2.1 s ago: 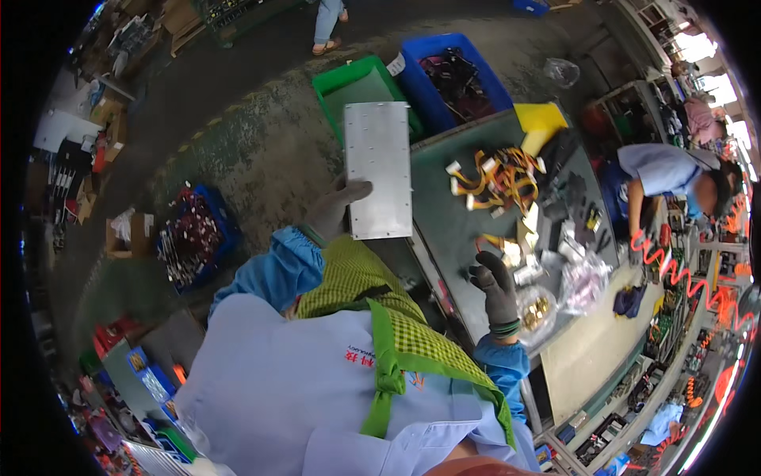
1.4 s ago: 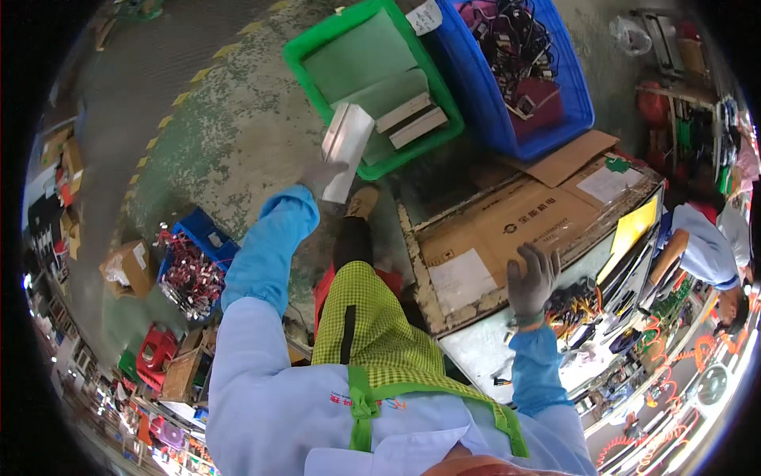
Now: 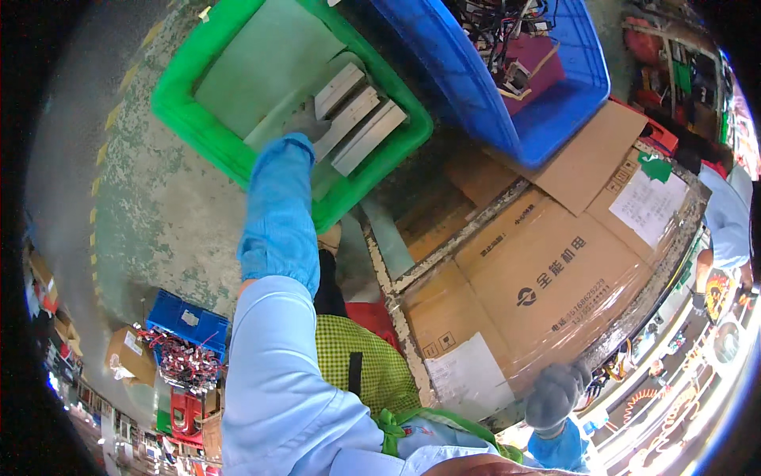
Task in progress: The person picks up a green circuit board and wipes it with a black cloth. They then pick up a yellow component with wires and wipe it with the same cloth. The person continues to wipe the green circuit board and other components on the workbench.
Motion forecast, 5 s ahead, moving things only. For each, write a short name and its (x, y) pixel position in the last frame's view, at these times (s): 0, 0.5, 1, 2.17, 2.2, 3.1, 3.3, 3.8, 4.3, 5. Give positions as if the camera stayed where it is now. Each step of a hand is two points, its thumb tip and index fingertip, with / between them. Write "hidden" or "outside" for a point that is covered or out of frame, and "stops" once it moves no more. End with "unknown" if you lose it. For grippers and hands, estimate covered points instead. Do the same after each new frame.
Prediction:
silver metal casing: (339, 90) (346, 103) (340, 92) (303, 109) (310, 111) (360, 104) (360, 103) (354, 105) (344, 110) (336, 122)
left hand: (327, 125)/(307, 96) (336, 141)/(319, 111) (335, 116)/(308, 94) (292, 135)/(275, 114) (299, 138)/(282, 116) (355, 121)/(339, 100) (353, 123)/(333, 100) (339, 138)/(321, 114) (338, 137)/(314, 113) (314, 155)/(287, 137)

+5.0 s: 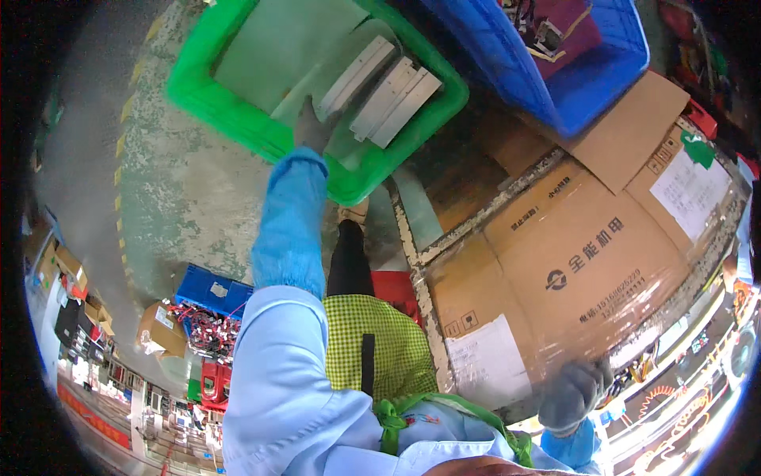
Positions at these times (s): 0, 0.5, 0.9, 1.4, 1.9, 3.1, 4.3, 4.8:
left hand: (337, 116)/(307, 101) (357, 274)/(348, 258) (411, 369)/(403, 347) (534, 417)/(541, 404) (506, 420)/(510, 409) (515, 386)/(520, 381) (527, 392)/(530, 388) (501, 410)/(508, 404)
right hand: (555, 394)/(560, 387) (534, 361)/(549, 345) (519, 474)/(531, 472) (502, 421)/(510, 411) (402, 394)/(393, 387) (370, 356)/(365, 347) (460, 420)/(460, 426) (458, 418)/(456, 423)

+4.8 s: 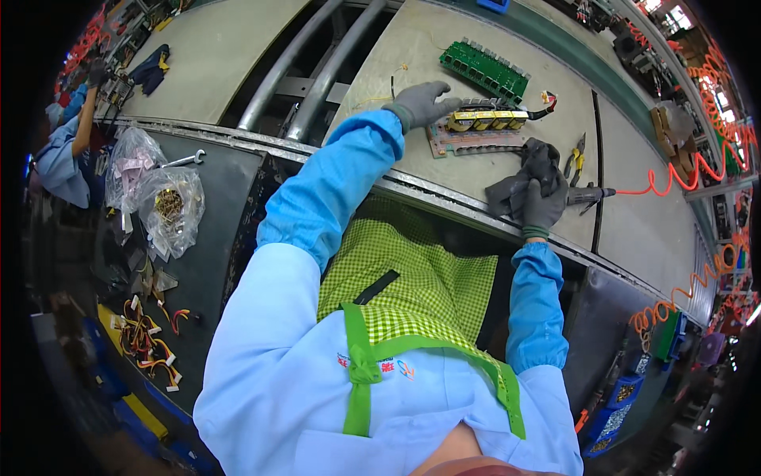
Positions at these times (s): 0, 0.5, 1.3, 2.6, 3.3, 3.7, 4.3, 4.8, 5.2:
circuit board with yellow transformers and wires: (480, 127) (482, 123) (457, 128) (445, 120) stops
black cloth: (526, 178) (556, 151) (492, 174) (542, 174) (532, 183) (520, 184) (533, 179) (527, 187) (541, 167)
left hand: (456, 103)/(447, 86) (461, 133)/(453, 103) (436, 143)/(428, 111) (530, 149)/(525, 142) (509, 120)/(515, 121) (512, 137)/(509, 135) (520, 131)/(516, 133) (398, 97)/(409, 79) (163, 172)/(152, 158)
right hand: (535, 180)/(558, 171) (561, 153)/(582, 140) (495, 159)/(504, 127) (545, 168)/(561, 151) (531, 198)/(544, 177) (522, 204)/(537, 184) (528, 201)/(543, 179) (534, 200)/(549, 182) (560, 172)/(573, 153)

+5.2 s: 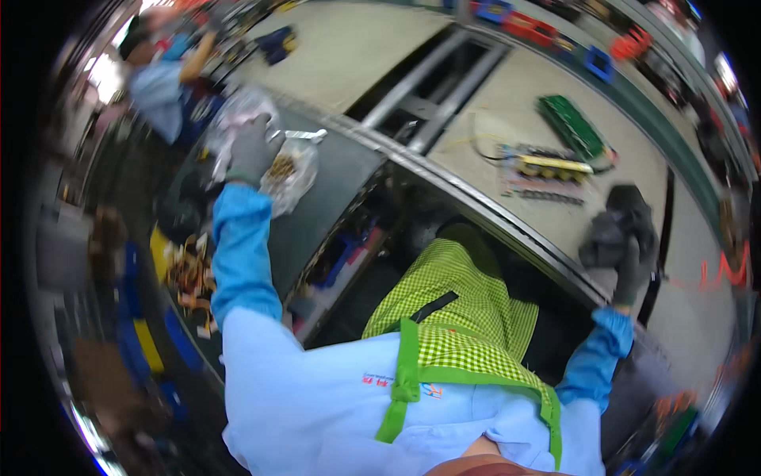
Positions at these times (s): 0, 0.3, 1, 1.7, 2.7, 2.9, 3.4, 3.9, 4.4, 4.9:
circuit board with yellow transformers and wires: (546, 174) (546, 174) (539, 173) (551, 159) (553, 165) (553, 162) (559, 166) (560, 164) stops
black cloth: (616, 230) (593, 223) (572, 216) (564, 220) (561, 228) (560, 223) (558, 220) (557, 214) (548, 212) (548, 216)
left hand: (278, 139)/(270, 124) (456, 142)/(453, 122) (497, 168)/(488, 142) (516, 153)/(507, 133) (521, 155)/(511, 145) (521, 155)/(513, 143) (525, 157)/(518, 148) stops
right hand: (630, 238)/(644, 222) (609, 220)/(624, 203) (566, 212)/(571, 187) (563, 203)/(569, 187) (561, 216)/(568, 196) (570, 208)/(575, 193) (547, 219)/(550, 198) (532, 208)/(540, 196) (536, 203)/(545, 182) (541, 217)/(541, 204)

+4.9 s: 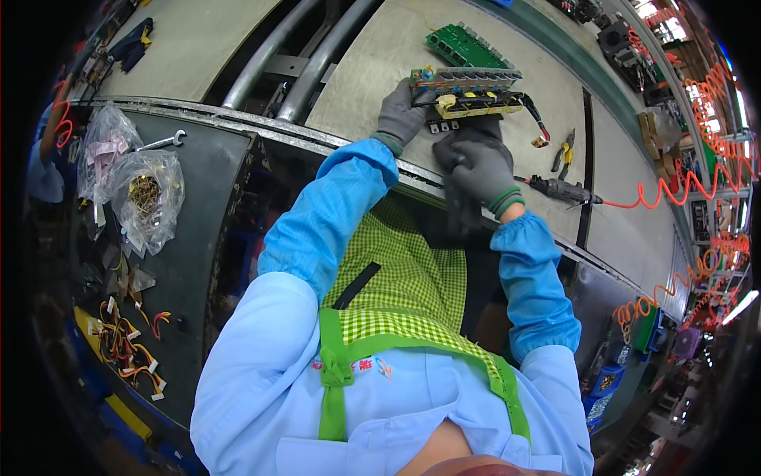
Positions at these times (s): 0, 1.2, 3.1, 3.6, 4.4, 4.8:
circuit board with yellow transformers and wires: (470, 98) (472, 101) (432, 107) (427, 103) (394, 93) (389, 92)
black cloth: (466, 161) (463, 146) (483, 166) (461, 172) (456, 124) (454, 125)
left hand: (435, 94)/(421, 84) (436, 100)/(422, 88) (411, 141)/(410, 135) (419, 131)/(403, 107) (363, 82)/(365, 85) (362, 78)/(363, 83)
right hand: (457, 163)/(455, 148) (468, 131)/(484, 123) (478, 146)/(477, 131) (457, 164)/(450, 155) (436, 120)/(453, 96) (427, 130)/(427, 102)

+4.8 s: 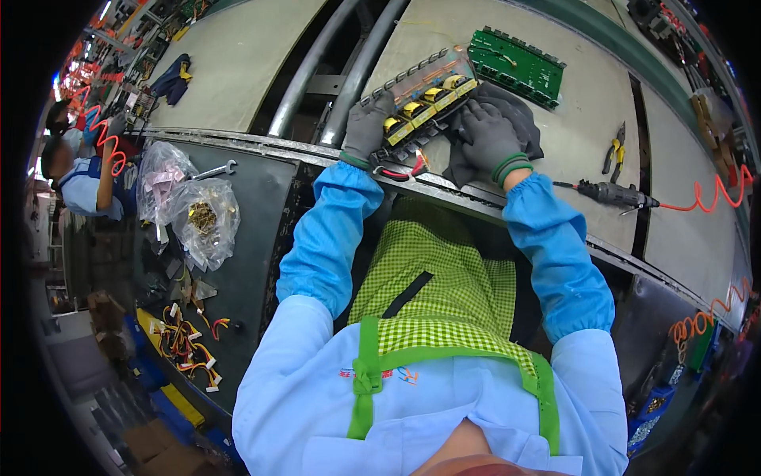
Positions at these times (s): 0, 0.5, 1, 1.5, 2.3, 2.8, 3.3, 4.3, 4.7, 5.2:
circuit board with yellow transformers and wires: (422, 106) (434, 108) (437, 107) (448, 107) (449, 104) (448, 98) (445, 101) (458, 104) stops
black cloth: (495, 131) (499, 142) (506, 141) (498, 141) (503, 140) (495, 140) (494, 143) (482, 153) (483, 156) (477, 158)
left hand: (391, 96)/(395, 100) (405, 95)/(410, 93) (409, 98)/(409, 96) (422, 103)/(423, 95) (421, 95)/(422, 92) (423, 96)/(423, 93) (419, 91)/(420, 88) (437, 94)/(437, 88) stops
right hand: (468, 138)/(465, 110) (498, 133)/(499, 118) (492, 152)/(487, 142) (465, 153)/(465, 138) (468, 160)/(463, 137) (461, 153)/(462, 131) (472, 171)/(463, 147) (443, 172)/(442, 148) (454, 174)/(451, 150) (445, 184)/(438, 164)

